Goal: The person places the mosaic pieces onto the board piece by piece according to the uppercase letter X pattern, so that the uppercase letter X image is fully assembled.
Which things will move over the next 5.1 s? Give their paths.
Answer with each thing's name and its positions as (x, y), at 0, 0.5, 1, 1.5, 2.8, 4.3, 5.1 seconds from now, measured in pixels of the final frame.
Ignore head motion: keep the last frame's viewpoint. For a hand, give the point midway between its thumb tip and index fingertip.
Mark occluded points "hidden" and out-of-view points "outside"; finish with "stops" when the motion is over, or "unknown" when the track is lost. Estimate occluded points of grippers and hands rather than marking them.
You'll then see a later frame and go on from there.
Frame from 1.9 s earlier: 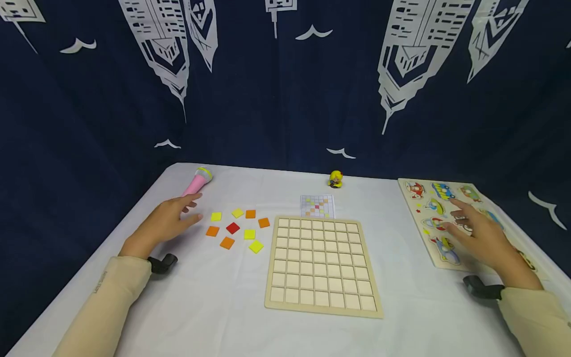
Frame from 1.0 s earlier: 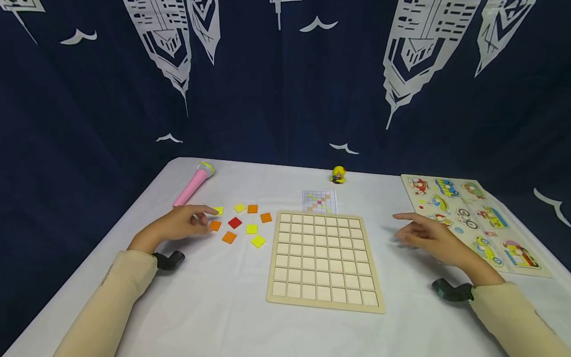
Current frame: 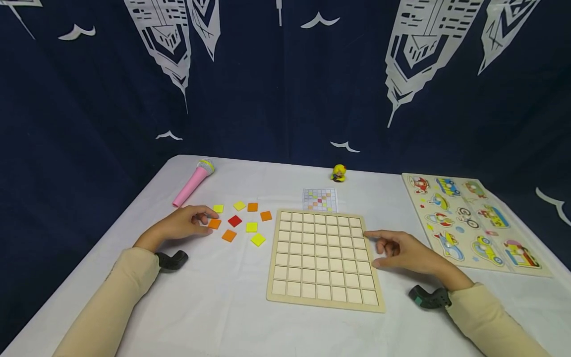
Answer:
orange square tile: (214, 224) (214, 225) (216, 224) (230, 220) (281, 220) (297, 225) (297, 226)
left hand: (222, 225) (220, 225) (221, 226) (235, 224) (284, 221) (302, 227) (288, 221)

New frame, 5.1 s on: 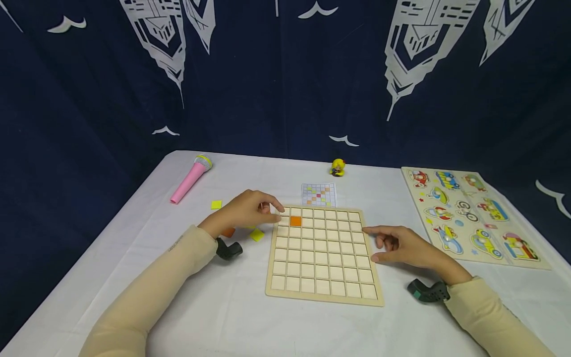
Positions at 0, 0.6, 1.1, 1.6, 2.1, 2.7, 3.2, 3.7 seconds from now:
yellow square tile: (257, 235) (257, 235) (257, 235) (256, 235) (261, 229) (270, 220) (289, 216) (312, 214)
left hand: (287, 217) (270, 225) (262, 235) (259, 236) (263, 232) (273, 223) (292, 218) (315, 215)

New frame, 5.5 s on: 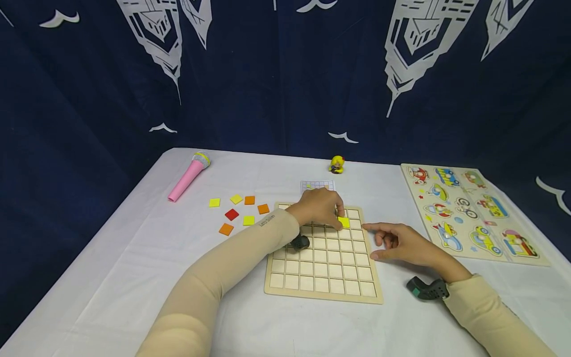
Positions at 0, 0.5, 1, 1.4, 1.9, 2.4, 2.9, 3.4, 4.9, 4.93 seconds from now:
orange square tile: (226, 229) (226, 229) (226, 229) (226, 229) (226, 229) (226, 229) (226, 229) (225, 230) (250, 220) (252, 221)
left hand: (348, 224) (348, 220) (341, 223) (323, 227) (294, 220) (261, 218) (235, 228) (230, 231) (253, 223) (254, 223)

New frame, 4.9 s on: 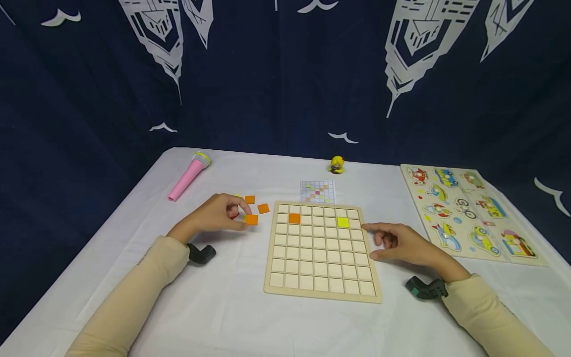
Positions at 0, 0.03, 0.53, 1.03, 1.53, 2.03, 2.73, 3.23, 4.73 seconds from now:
orange square tile: (251, 219) (252, 220) (268, 223) (286, 221) (300, 224) (305, 228) stops
left hand: (253, 222) (255, 223) (269, 225) (288, 224) (302, 227) (308, 230) (309, 232) (300, 225) (253, 221)

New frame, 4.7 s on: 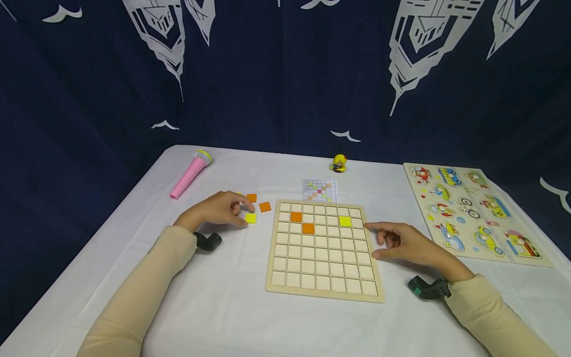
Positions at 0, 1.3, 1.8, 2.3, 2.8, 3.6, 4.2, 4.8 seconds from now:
yellow square tile: (251, 218) (254, 214) (264, 213) (275, 214) (295, 215) (323, 220) (331, 226) (334, 231)
left hand: (255, 220) (257, 215) (266, 215) (277, 216) (297, 216) (326, 221) (336, 228) (337, 232)

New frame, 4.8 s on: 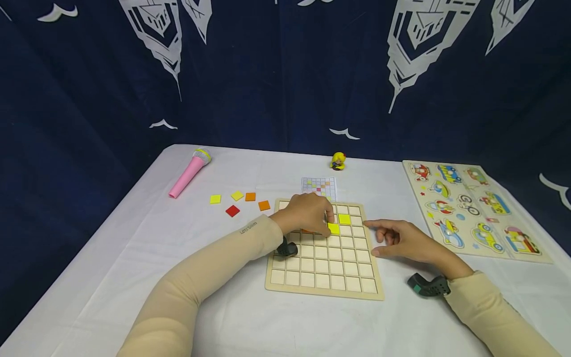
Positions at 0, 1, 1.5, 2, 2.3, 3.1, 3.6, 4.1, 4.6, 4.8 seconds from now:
red square tile: (232, 210) (232, 210) (232, 210) (232, 210) (232, 210) (233, 212) (236, 214) (249, 213) (267, 216) (276, 218)
left hand: (336, 230) (317, 217) (278, 209) (242, 205) (238, 207) (237, 213) (239, 216) (251, 216) (268, 218) (276, 220)

